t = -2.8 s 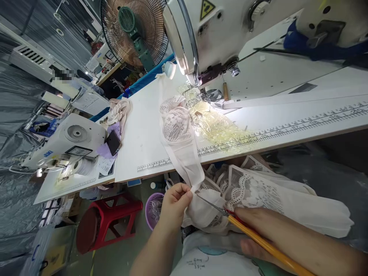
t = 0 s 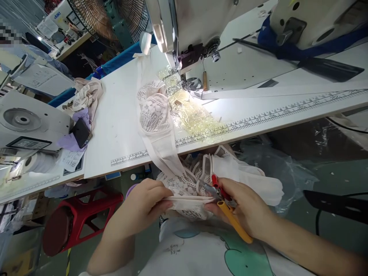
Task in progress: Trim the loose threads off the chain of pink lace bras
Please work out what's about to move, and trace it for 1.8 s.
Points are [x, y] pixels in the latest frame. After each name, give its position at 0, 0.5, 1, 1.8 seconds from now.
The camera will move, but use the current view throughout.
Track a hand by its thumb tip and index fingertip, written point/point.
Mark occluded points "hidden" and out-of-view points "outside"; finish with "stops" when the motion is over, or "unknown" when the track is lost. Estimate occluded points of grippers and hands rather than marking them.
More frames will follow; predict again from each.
orange and red handled scissors: [224, 207] [224, 210] [252, 210] [265, 169]
pink lace bra: [187, 207] [186, 210] [211, 210] [223, 208]
left hand: [170, 201]/[173, 200] [161, 193]/[163, 199] [205, 183]/[199, 166] [231, 183]/[220, 189]
right hand: [206, 202]/[221, 203] [206, 207]/[226, 209] [240, 208]/[243, 206] [230, 179]/[232, 172]

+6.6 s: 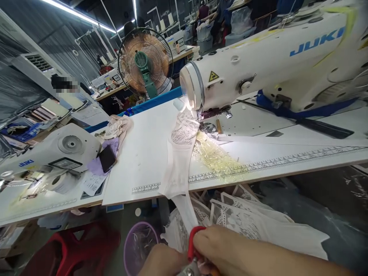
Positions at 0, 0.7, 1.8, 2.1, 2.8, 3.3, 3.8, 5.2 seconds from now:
orange and red handled scissors: hidden [203, 234] [188, 203] [185, 206] [234, 244] [226, 244] hidden [314, 250]
pink lace bra: [189, 226] [229, 257] [237, 241] [237, 241] [204, 243] [202, 249] [220, 254] [250, 245]
left hand: [189, 262]/outside [180, 250]/[184, 233] [185, 222]/[180, 227] [187, 220]/[184, 217] [188, 215]/[188, 219] [189, 217]/[186, 225] [199, 228]/[197, 225] [237, 240]/[237, 246]

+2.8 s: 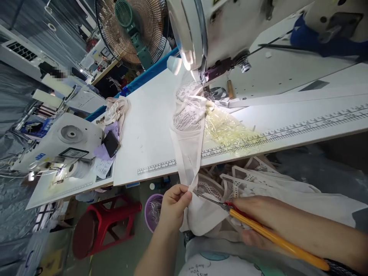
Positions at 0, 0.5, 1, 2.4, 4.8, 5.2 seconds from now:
orange and red handled scissors: [241, 217] [232, 216] hidden [344, 223] [347, 218] [344, 209]
pink lace bra: [208, 216] [206, 222] [225, 227] [260, 217] [264, 236] [269, 240]
left hand: [191, 192]/[192, 195] [192, 195]/[190, 200] [202, 204]/[201, 201] [244, 214]/[244, 218] [262, 207]/[257, 212] [283, 214]/[268, 209]
right hand: [235, 232]/[252, 229] [222, 228]/[238, 225] unknown

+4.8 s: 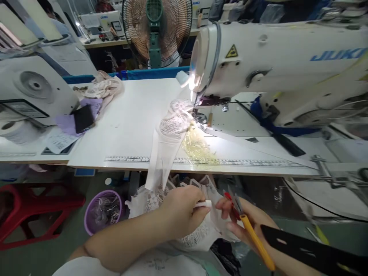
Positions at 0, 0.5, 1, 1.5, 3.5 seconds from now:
orange and red handled scissors: [245, 221] [246, 213] [238, 212] [230, 225] [238, 235]
pink lace bra: [198, 228] [201, 231] [196, 226] [188, 224] [183, 223]
left hand: [204, 208]/[200, 211] [215, 213]/[207, 209] [209, 203]/[197, 211] [205, 202]/[192, 206] [147, 193]/[147, 191]
right hand: [224, 222]/[222, 212] [216, 205]/[222, 204] [224, 226]/[221, 213] [223, 241]/[230, 230] [219, 226]/[228, 232]

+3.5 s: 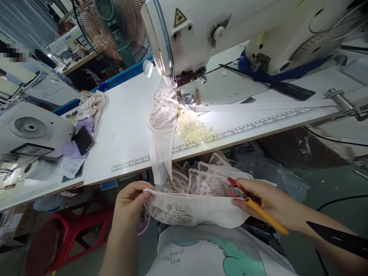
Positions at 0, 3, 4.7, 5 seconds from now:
orange and red handled scissors: [253, 205] [270, 183] hidden [216, 225]
pink lace bra: [193, 209] [193, 203] [172, 225] [176, 222]
left hand: [151, 191]/[149, 190] [144, 184]/[143, 184] [152, 210]/[153, 216] [151, 212]/[151, 214]
right hand: [231, 201]/[243, 205] [238, 180]/[246, 178] unknown

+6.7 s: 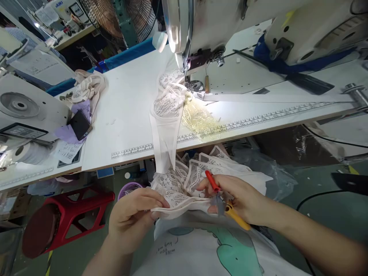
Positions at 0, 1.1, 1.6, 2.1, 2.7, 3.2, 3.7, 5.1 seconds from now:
orange and red handled scissors: [224, 205] [218, 217] [213, 207] [212, 200] [209, 197] [225, 197] hidden [236, 177]
pink lace bra: [183, 207] [185, 210] [181, 204] [178, 201] [180, 197] [199, 198] [199, 196] [195, 193]
left hand: [158, 213]/[164, 208] [160, 210]/[168, 207] [158, 200]/[164, 198] [157, 200]/[160, 197] [163, 194]/[166, 189] [190, 195]/[194, 197] [176, 185]/[176, 188] [169, 184]/[170, 186]
right hand: [210, 209]/[203, 195] [217, 207]/[227, 209] [211, 201]/[210, 205] [206, 199]/[209, 199] [201, 199]/[216, 194] [223, 196]/[230, 193] unknown

